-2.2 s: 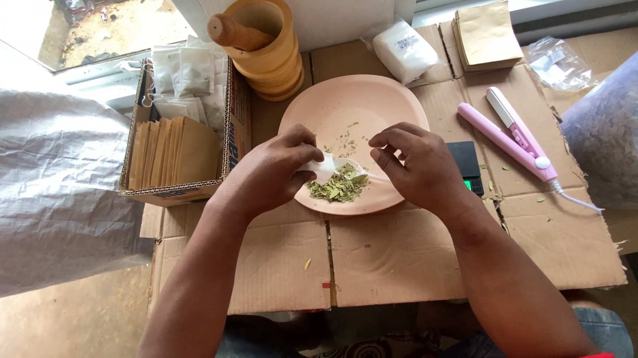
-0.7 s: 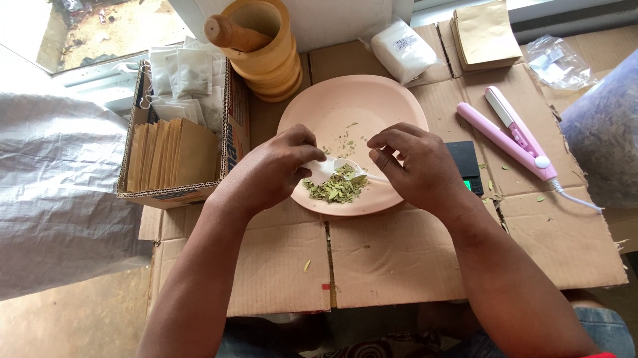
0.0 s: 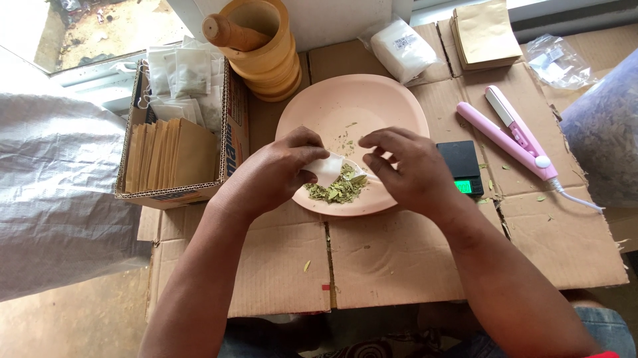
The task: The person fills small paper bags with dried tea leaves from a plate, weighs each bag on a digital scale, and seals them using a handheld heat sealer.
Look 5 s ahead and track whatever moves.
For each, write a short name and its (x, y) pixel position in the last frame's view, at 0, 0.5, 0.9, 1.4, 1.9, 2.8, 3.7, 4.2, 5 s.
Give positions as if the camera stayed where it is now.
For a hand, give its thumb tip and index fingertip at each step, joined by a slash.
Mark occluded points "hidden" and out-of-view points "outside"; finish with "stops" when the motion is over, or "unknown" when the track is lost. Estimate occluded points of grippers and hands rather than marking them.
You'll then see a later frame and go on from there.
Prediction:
white filter-paper tea bag: (324, 168) (327, 170) (327, 169) (328, 168) (329, 165) (329, 166) (328, 168) (325, 149) (328, 150)
left hand: (317, 179)/(327, 155) (319, 181)/(334, 154) (319, 179)/(335, 152) (321, 179)/(337, 153) (319, 172)/(336, 151) (320, 172)/(334, 153) (323, 163)/(326, 161) (318, 143)/(320, 142) (324, 146)/(321, 139)
right hand: (366, 156)/(364, 145) (346, 163)/(344, 154) (347, 163)/(345, 154) (348, 161)/(348, 152) (351, 155)/(351, 147) (349, 156)/(351, 147) (347, 157)/(348, 148) (346, 154)/(349, 149) (340, 157)/(334, 141)

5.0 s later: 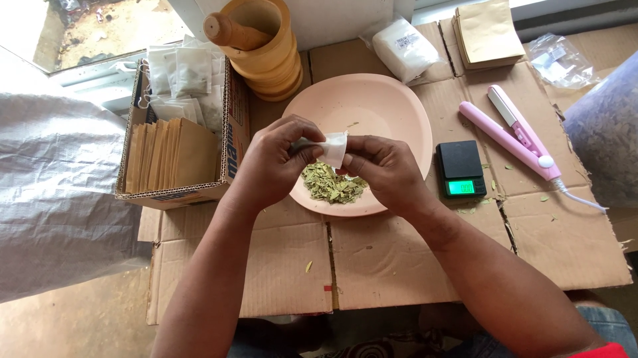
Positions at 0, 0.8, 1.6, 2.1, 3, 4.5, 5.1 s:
white filter-paper tea bag: (329, 150) (320, 155) (303, 148) (323, 157) (325, 165) (342, 167) (461, 126)
left hand: (325, 146)/(322, 139) (320, 164)/(310, 154) (301, 164)/(288, 150) (316, 165)/(322, 151) (314, 164)/(322, 152) (334, 177)/(325, 156) (305, 166)/(300, 151)
right hand: (342, 157)/(335, 141) (342, 158)/(337, 150) (335, 169)/(332, 159) (343, 152)/(345, 151) (343, 153)/(341, 150) (354, 147)/(357, 138) (481, 102)/(480, 84)

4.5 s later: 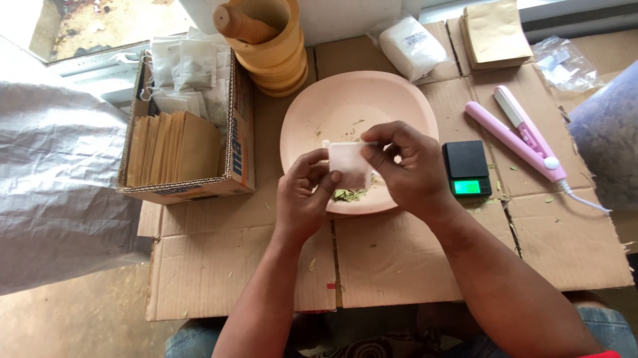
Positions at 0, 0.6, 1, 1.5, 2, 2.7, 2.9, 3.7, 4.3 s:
white filter-paper tea bag: (349, 165) (469, 126) (470, 142) (468, 144) (468, 144) (468, 144) (468, 144) (444, 124) (333, 153)
left hand: (340, 175)/(332, 153) (311, 163)/(307, 148) (313, 163)/(308, 150) (312, 163)/(307, 150) (312, 164)/(307, 150) (314, 165)/(308, 151) (313, 165)/(308, 151) (325, 167)/(322, 152) (342, 168)/(321, 137)
right hand: (363, 145)/(366, 135) (491, 102)/(491, 84) (477, 117)/(486, 104) (504, 111)/(504, 102) (504, 114)/(503, 107) (476, 109)/(479, 103) (470, 117)/(465, 111) (451, 114)/(444, 96) (348, 133)/(352, 122)

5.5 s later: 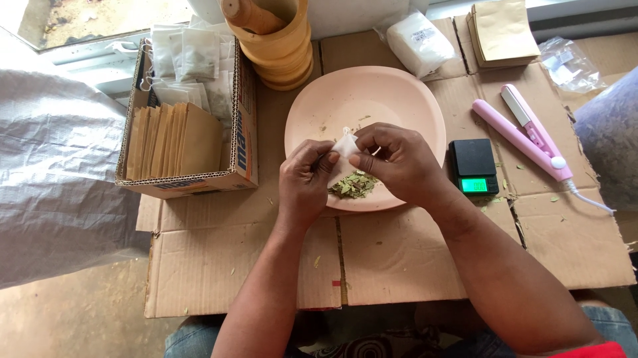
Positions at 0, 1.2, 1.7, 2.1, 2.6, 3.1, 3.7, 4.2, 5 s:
white filter-paper tea bag: (344, 155) (330, 146) (339, 147) (340, 146) (339, 147) (343, 152) (341, 150) (342, 136) (342, 135)
left hand: (335, 151)/(337, 146) (325, 149)/(326, 136) (331, 154)/(337, 141) (332, 151)/(338, 138) (334, 151)/(339, 138) (334, 156)/(346, 142) (335, 154)/(346, 140) (334, 150)/(329, 130) (336, 157)/(321, 140)
right hand: (347, 156)/(356, 152) (369, 134)/(367, 132) (358, 146)/(355, 129) (358, 147)/(353, 130) (361, 148)/(354, 140) (361, 145)/(357, 142) (356, 148)/(356, 149) (375, 128)/(367, 123) (360, 141)/(366, 123)

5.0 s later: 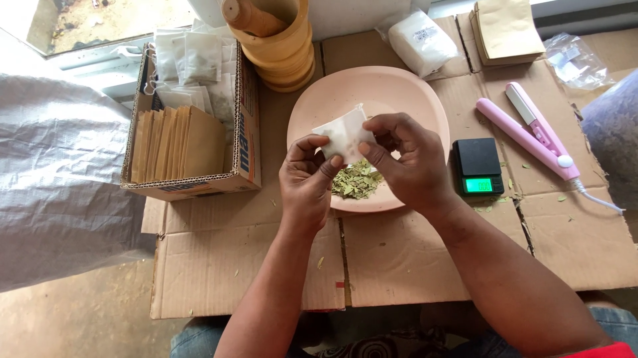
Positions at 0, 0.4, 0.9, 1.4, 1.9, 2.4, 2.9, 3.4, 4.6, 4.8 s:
white filter-paper tea bag: (345, 136) (355, 131) (354, 157) (467, 122) (483, 137) (481, 141) (481, 143) (481, 143) (477, 142) (478, 132)
left hand: (339, 159)/(324, 142) (337, 157)/(316, 126) (346, 158)/(346, 159) (324, 150)/(321, 139) (317, 148)/(314, 136) (317, 148)/(316, 136) stops
right hand: (363, 143)/(369, 124) (380, 128)/(383, 113) (359, 144)/(359, 130) (485, 108)/(485, 94) (498, 117)/(495, 103) (504, 116)/(500, 100) (520, 108)/(519, 96) (521, 109)/(518, 92) (500, 121)/(497, 100) (501, 114)/(507, 94)

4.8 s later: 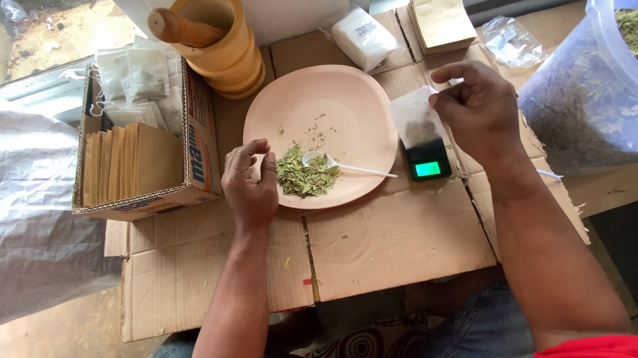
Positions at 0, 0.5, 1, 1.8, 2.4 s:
white filter-paper tea bag: (417, 118) (329, 126) (278, 152) stops
left hand: (269, 154)/(267, 144) (341, 174)/(321, 126) (261, 158)/(263, 139) (274, 148)/(266, 144) (267, 147)/(267, 148)
right hand: (434, 99)/(436, 80) (351, 115)/(363, 99) (294, 133)/(291, 112) (295, 148)/(299, 132) (293, 155)/(295, 137)

